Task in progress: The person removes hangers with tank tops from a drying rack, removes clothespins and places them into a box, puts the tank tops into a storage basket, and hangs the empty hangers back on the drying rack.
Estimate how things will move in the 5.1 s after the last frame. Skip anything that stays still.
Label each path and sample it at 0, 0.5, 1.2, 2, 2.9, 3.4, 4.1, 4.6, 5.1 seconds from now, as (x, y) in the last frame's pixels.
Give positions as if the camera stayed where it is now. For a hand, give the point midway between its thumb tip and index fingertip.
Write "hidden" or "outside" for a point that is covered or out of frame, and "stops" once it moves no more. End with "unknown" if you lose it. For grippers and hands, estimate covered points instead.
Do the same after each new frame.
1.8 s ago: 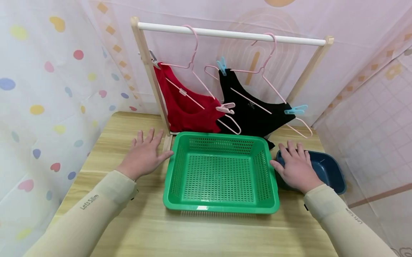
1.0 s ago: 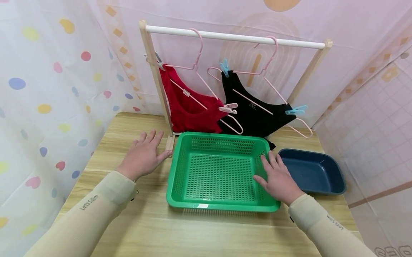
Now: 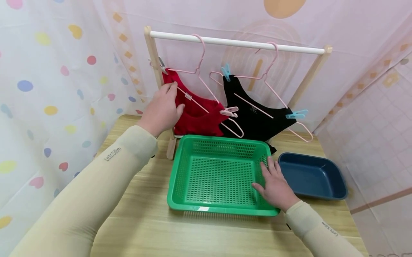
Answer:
pink hanger with clothespins: (197, 84) (197, 84) (199, 83) (213, 86) (217, 89) (215, 89) (215, 89) (215, 89) (222, 86)
red tank top: (196, 118) (196, 118) (199, 118) (205, 119) (211, 120) stops
left hand: (171, 94) (173, 73) (175, 77) (186, 80) (189, 82) (182, 84) (177, 88) (175, 88) (177, 84)

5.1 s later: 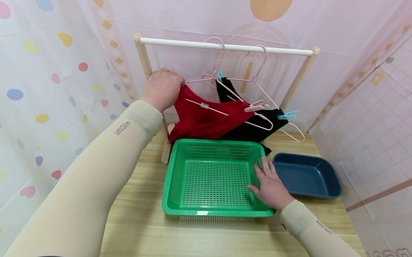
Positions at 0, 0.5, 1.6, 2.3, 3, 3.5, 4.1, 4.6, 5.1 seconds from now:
pink hanger with clothespins: (214, 89) (219, 84) (227, 88) (229, 101) (229, 129) (221, 139) (214, 150) (212, 155) (214, 162)
red tank top: (205, 121) (208, 118) (213, 122) (216, 126) (214, 137) (208, 140) (205, 144) (203, 146) (202, 146)
left hand: (170, 88) (173, 83) (181, 91) (182, 103) (178, 128) (176, 144) (172, 158) (170, 163) (173, 165)

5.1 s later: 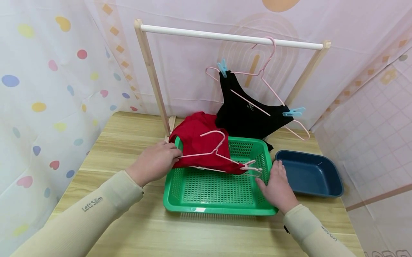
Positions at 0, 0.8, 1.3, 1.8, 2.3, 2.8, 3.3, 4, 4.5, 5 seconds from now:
pink hanger with clothespins: (214, 158) (208, 179) (204, 179) (213, 167) (212, 160) (213, 156) stops
left hand: (172, 160) (167, 161) (161, 159) (163, 154) (158, 148) stops

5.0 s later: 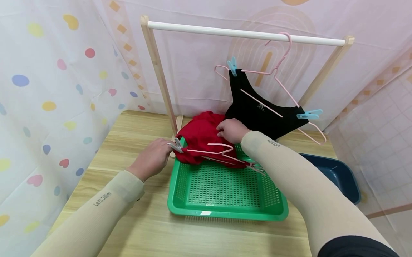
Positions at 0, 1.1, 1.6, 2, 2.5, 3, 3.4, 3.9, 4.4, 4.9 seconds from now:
red tank top: (205, 138) (208, 138) (208, 141) (208, 147) stops
right hand: (208, 134) (209, 121) (211, 131) (203, 130) (196, 131) (202, 136) (204, 136) (205, 131) (207, 130) (210, 135)

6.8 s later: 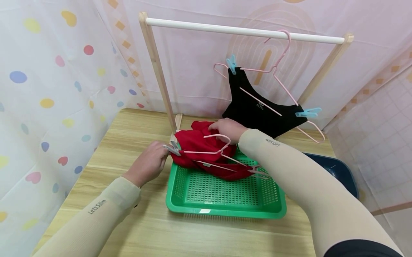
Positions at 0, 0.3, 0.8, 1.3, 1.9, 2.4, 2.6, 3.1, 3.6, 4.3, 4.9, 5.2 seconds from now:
red tank top: (208, 152) (208, 151) (209, 151) (209, 150) (214, 155) (217, 160) (217, 160) (217, 161) (218, 161) stops
right hand: (203, 133) (204, 134) (208, 132) (210, 133) (214, 140) (214, 144) (211, 137) (206, 138) (212, 138) (215, 134) (219, 142) (220, 148)

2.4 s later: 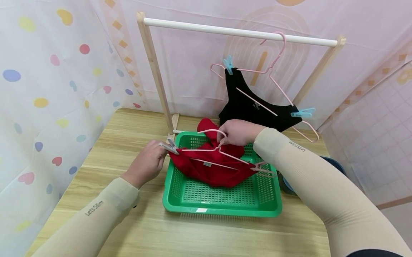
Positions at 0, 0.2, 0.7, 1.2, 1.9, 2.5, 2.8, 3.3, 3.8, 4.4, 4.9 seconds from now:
right hand: (211, 144) (208, 137) (203, 138) (209, 138) (212, 134) (216, 142) (217, 148) (218, 155) (212, 138) (210, 138) (214, 134)

